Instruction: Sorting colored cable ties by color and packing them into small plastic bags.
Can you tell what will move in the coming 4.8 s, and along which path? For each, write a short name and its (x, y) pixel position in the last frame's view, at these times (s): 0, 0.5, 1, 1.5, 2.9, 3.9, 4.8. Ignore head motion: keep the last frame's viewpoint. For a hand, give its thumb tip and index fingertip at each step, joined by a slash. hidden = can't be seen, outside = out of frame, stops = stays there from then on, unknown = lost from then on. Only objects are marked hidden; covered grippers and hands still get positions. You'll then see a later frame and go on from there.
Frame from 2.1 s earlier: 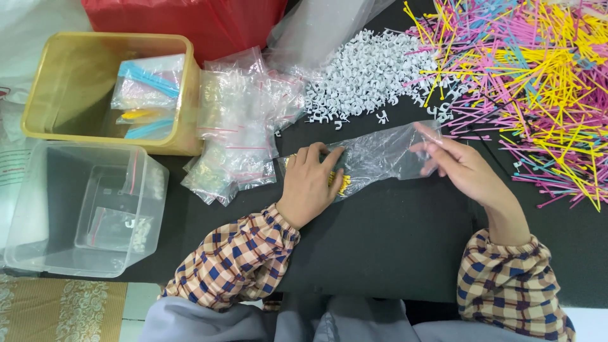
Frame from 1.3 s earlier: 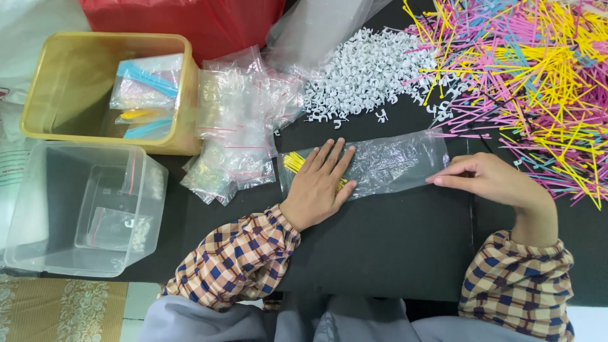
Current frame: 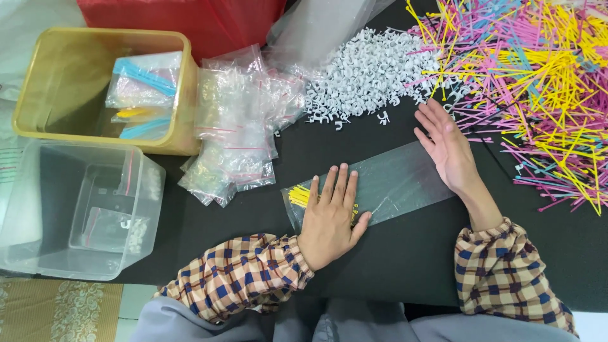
clear plastic bag of yellow cable ties: (369, 189) (372, 188) (369, 191) (373, 195) (362, 186) (363, 179) (368, 202)
left hand: (370, 214)/(356, 174) (353, 191)/(344, 155) (354, 196)/(342, 157) (355, 199)/(344, 184) (349, 174)/(355, 154) (344, 167)/(346, 152) (352, 179)/(359, 165)
right hand: (450, 123)/(431, 100) (360, 192)/(356, 154) (384, 161)/(389, 125) (475, 115)/(465, 96) (374, 202)/(371, 192) (373, 194)/(365, 191) (388, 176)/(374, 166)

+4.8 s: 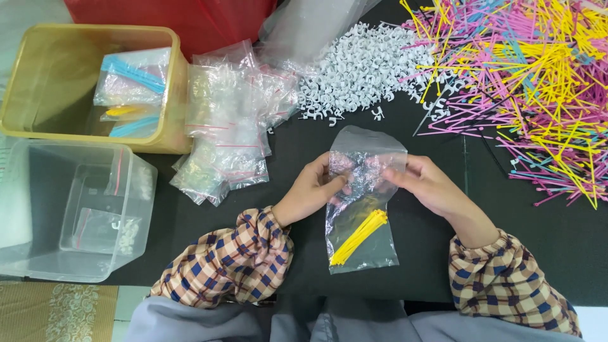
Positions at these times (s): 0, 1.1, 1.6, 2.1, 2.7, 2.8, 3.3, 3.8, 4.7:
clear plastic bag of yellow cable ties: (364, 201) (361, 225) (363, 208) (361, 208) (365, 200) (367, 197) (365, 203) (369, 202) (367, 212)
left hand: (347, 178)/(354, 164) (322, 152)/(337, 158) (340, 160)/(331, 136) (344, 162)/(327, 162) (338, 158)/(332, 155) (344, 168)/(335, 154) (339, 155)/(341, 151) (344, 159)/(342, 147) (331, 160)/(346, 161)
right hand: (383, 174)/(370, 165) (398, 167)/(385, 178) (394, 164)/(397, 134) (392, 165)/(394, 137) (398, 158)/(407, 134) (400, 157)/(408, 133) (398, 157)/(404, 136) (405, 153)/(409, 133) (397, 161)/(390, 160)

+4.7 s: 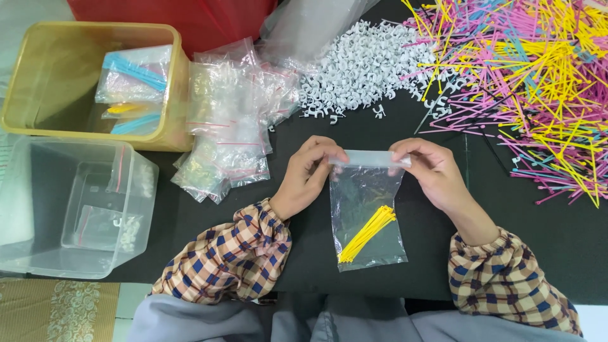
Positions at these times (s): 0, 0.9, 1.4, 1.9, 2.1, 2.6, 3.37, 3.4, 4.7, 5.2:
clear plastic bag of yellow cable ties: (368, 210) (374, 207) (375, 208) (358, 202) (356, 204) (357, 193) (367, 195) (366, 194) (365, 183) (373, 158)
left hand: (332, 158)/(347, 159) (342, 165)/(343, 147) (343, 176)/(347, 169) (337, 161)/(342, 153) (337, 165)/(346, 160) (338, 164)/(339, 145) (341, 172)/(346, 166) (340, 173)/(345, 166) (345, 166)/(344, 147) (343, 158)/(330, 137)
right hand: (397, 159)/(391, 158) (399, 164)/(396, 149) (404, 159)/(385, 162) (389, 170)/(383, 165) (391, 174)/(387, 172) (388, 175)/(384, 146) (399, 171)/(388, 171) (400, 171)/(387, 171) (393, 175)/(385, 164) (394, 161)/(398, 151)

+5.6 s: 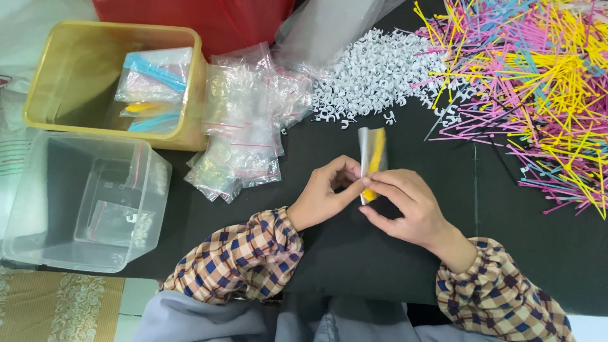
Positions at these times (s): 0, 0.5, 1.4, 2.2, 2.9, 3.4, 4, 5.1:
clear plastic bag of yellow cable ties: (372, 164) (373, 192) (321, 195) (119, 69) (149, 68) (154, 69) stops
left hand: (366, 184)/(362, 176) (365, 177)/(365, 168) (294, 190)/(294, 175) (60, 47)/(68, 57) (131, 62)/(115, 55) (110, 69)/(102, 61) (249, 216)/(240, 191) (467, 136)/(464, 121)
right hand: (360, 202)/(368, 185) (395, 176)/(391, 164) (350, 181)/(346, 167) (137, 48)/(137, 34) (151, 71)/(159, 60) (138, 69)/(149, 60) (238, 183)/(231, 162) (500, 142)/(493, 125)

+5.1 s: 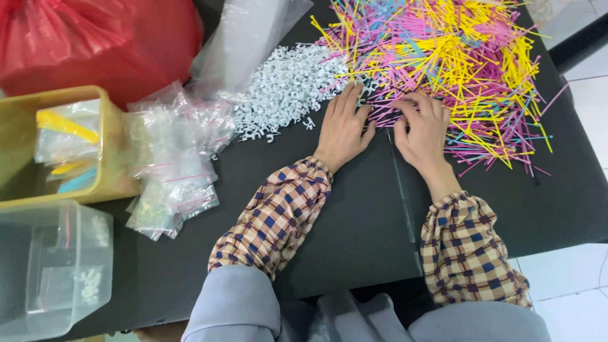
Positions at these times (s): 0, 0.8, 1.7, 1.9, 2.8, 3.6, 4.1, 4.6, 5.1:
black cable ties: hidden hidden hidden (388, 95) (388, 117) (323, 169) (323, 164) (313, 154) (313, 154)
left hand: (374, 120)/(368, 108) (377, 121)/(371, 118) (371, 114)/(369, 112) (375, 116)/(370, 107) (377, 120)/(384, 113) (309, 173)/(308, 169) (303, 168)/(302, 166) (306, 157)/(306, 140) (375, 103)/(377, 92)
right hand: (403, 118)/(393, 105) (394, 115)/(393, 112) (406, 110)/(404, 106) (411, 105)/(407, 101) (392, 122)/(387, 118) (339, 172)/(337, 170) (342, 165)/(340, 161) (348, 145)/(350, 142) (408, 122)/(410, 120)

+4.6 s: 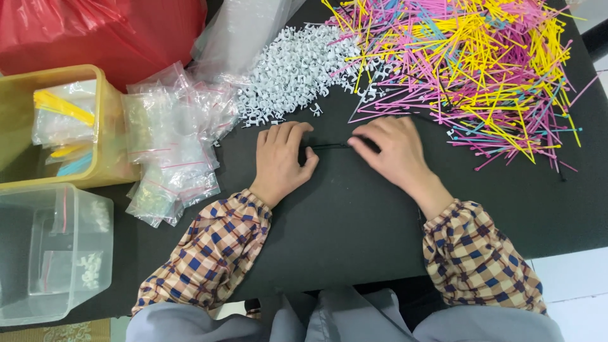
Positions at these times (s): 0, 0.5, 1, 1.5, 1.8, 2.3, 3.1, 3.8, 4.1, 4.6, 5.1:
black cable ties: (329, 145) (329, 145) (329, 145) (329, 145) (329, 145) (329, 145) (329, 145) (329, 145) (329, 145) (312, 151) (300, 153)
black cable ties: hidden hidden (418, 79) (413, 84) (411, 83) (407, 95) (310, 162) (322, 163) (318, 161) (314, 155) (302, 156)
left hand: (308, 149)/(309, 131) (385, 93)/(387, 80) (381, 89)/(378, 87) (397, 90)/(390, 85) (388, 94)/(387, 91) (373, 103)/(372, 99) (301, 165)/(297, 149) (306, 166)/(303, 160) (305, 163)/(305, 161) (298, 158)/(296, 149) (367, 147)/(370, 139)
right hand: (353, 137)/(356, 134) (419, 114)/(422, 111) (442, 90)/(442, 86) (428, 95)/(427, 89) (427, 97)/(424, 91) (440, 90)/(439, 88) (327, 162)/(324, 158) (349, 167)/(345, 158) (338, 163)/(333, 153) (339, 157)/(337, 144) (430, 92)/(435, 73)

